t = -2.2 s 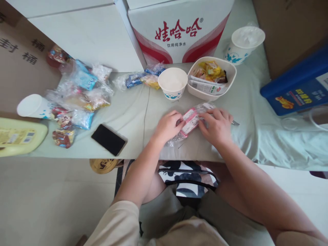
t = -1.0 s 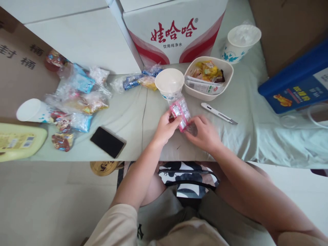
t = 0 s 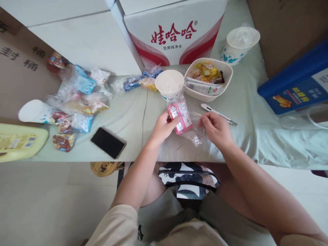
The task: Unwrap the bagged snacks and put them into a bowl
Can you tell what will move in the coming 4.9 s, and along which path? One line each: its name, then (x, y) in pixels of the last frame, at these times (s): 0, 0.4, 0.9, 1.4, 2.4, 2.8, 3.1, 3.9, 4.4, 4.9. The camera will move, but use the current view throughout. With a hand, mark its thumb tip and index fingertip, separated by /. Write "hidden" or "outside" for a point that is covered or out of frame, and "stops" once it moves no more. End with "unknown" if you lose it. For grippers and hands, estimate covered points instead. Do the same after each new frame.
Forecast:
pink snack packet: (179, 117) (171, 115) (181, 125) (181, 129) (181, 122) (182, 123) (184, 121) (205, 68) (204, 76) (199, 76)
clear plastic wrap: (193, 130) (189, 124) (191, 138) (190, 136) (183, 134) (183, 134) (177, 129) (172, 120) (161, 123) (170, 121)
left hand: (183, 116)/(180, 114) (172, 112)/(170, 111) (181, 123)/(183, 116) (180, 126)/(183, 122) (176, 118)/(179, 113) (175, 110)/(181, 111) (159, 107)/(167, 110) (155, 100)/(161, 112) (143, 107)/(153, 121) (153, 102)/(161, 118)
right hand: (201, 118)/(199, 123) (206, 114)/(209, 110) (202, 116)/(203, 119) (195, 119)/(201, 110) (186, 126)/(187, 121) (183, 124)/(186, 110) (187, 119)/(190, 108) (203, 76)/(203, 66) (203, 82)/(204, 73) (198, 81)/(198, 75)

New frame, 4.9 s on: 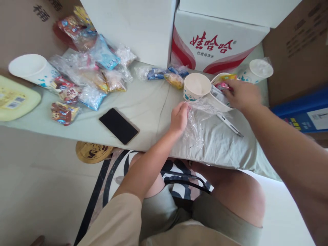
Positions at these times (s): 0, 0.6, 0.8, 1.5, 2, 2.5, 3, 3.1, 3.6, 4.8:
clear plastic wrap: (197, 118) (196, 118) (197, 119) (219, 125) (218, 132) (215, 124) (218, 127) (219, 124) (215, 125) (219, 126)
left hand: (187, 96)/(187, 113) (184, 96)/(184, 112) (183, 96)/(185, 112) (205, 111)/(203, 111) (214, 114)/(205, 119) (179, 95)/(178, 98) (189, 102)/(184, 98) (191, 105)/(186, 108) (202, 116)/(198, 118) (197, 108)/(196, 112)
right hand: (224, 90)/(223, 85) (220, 91)/(225, 79) (223, 108)/(224, 99) (228, 116)/(222, 118) (230, 120)/(222, 127) (244, 116)/(238, 126) (246, 114)/(238, 124) (248, 113)/(241, 125) (249, 111)/(234, 125) (258, 119)/(241, 126)

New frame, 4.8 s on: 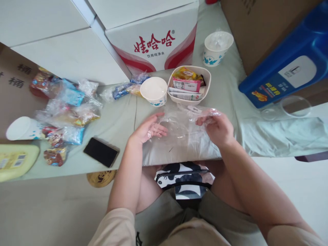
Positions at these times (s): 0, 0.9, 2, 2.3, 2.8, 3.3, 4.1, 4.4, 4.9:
clear plastic wrap: (183, 126) (177, 129) (178, 130) (178, 130) (177, 131) (177, 131) (175, 130) (176, 130) (173, 125)
left hand: (158, 115)/(164, 116) (150, 119)/(148, 115) (153, 117)/(152, 116) (154, 118)/(153, 117) (157, 121)/(155, 118) (157, 120)/(156, 118) (159, 123)/(160, 121) (153, 118)/(151, 117) (153, 116)/(151, 112)
right hand: (211, 110)/(203, 119) (202, 107)/(201, 112) (202, 112)/(205, 101) (200, 112)/(200, 108) (198, 115)/(198, 109) (195, 117)/(194, 114) (191, 121)/(189, 121) (198, 112)/(197, 112) (195, 119)/(194, 108)

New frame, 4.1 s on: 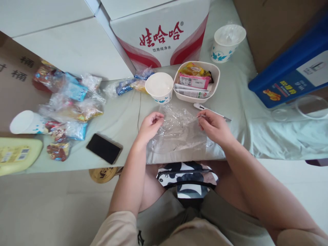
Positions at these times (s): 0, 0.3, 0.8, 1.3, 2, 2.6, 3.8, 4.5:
clear plastic wrap: (180, 128) (182, 128) (179, 123) (178, 128) (172, 150) (183, 127) (191, 126) (184, 129)
left hand: (163, 120)/(164, 118) (157, 115)/(156, 114) (158, 113)/(155, 109) (150, 110)/(147, 117) (166, 111)/(161, 117) (168, 113)/(183, 116) (182, 111)/(174, 114) (177, 128)/(176, 124)
right hand: (198, 120)/(195, 119) (206, 110)/(205, 110) (202, 117)/(201, 105) (203, 119)/(207, 130) (185, 167)/(188, 171) (182, 123)/(177, 122) (199, 106)/(192, 102) (194, 125)/(192, 125)

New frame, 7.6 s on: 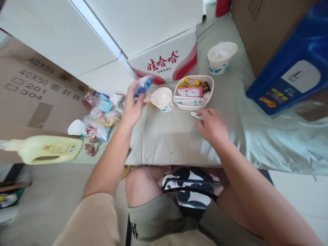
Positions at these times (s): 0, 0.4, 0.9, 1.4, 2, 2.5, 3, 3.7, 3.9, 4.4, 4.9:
blue snack packet: hidden (174, 131) (183, 127) (176, 126) (178, 125) (184, 130) (183, 130) (172, 124) (173, 124) (184, 128) (192, 119)
clear plastic wrap: hidden (174, 130) (182, 126) (175, 125) (177, 125) (189, 134) (191, 133) (176, 123) (181, 122) (179, 128) (172, 125)
white utility knife: (197, 116) (199, 123) (206, 119) (225, 110) (221, 121) stops
right hand: (201, 120)/(197, 116) (204, 131)/(199, 127) (192, 123)/(201, 121) (218, 119)/(219, 118) (191, 132)/(187, 123) (200, 137)/(201, 141) (202, 136)/(202, 139) (214, 120)/(210, 120) (198, 126)/(195, 126) (183, 130)/(185, 125) (190, 124)/(191, 118)

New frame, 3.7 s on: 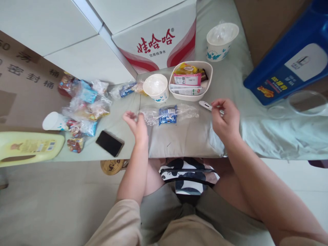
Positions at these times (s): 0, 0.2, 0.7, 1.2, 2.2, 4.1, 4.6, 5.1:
blue snack packet: (168, 115) (168, 116) (180, 120) (189, 110) (174, 124) (246, 68) (209, 68) hidden
clear plastic wrap: (172, 115) (178, 113) (175, 119) (168, 116) (151, 126) (128, 131) stops
left hand: (140, 114)/(134, 113) (162, 120)/(160, 114) (173, 122)/(171, 127) (151, 109)/(151, 117) (137, 108)/(145, 119) (105, 115)/(105, 121) (111, 114)/(110, 118) (113, 114)/(112, 117)
right hand: (212, 111)/(209, 110) (196, 117)/(193, 117) (180, 122)/(182, 116) (188, 115)/(188, 109) (170, 122)/(170, 118) (245, 58)/(234, 61) (204, 69)/(207, 67) unknown

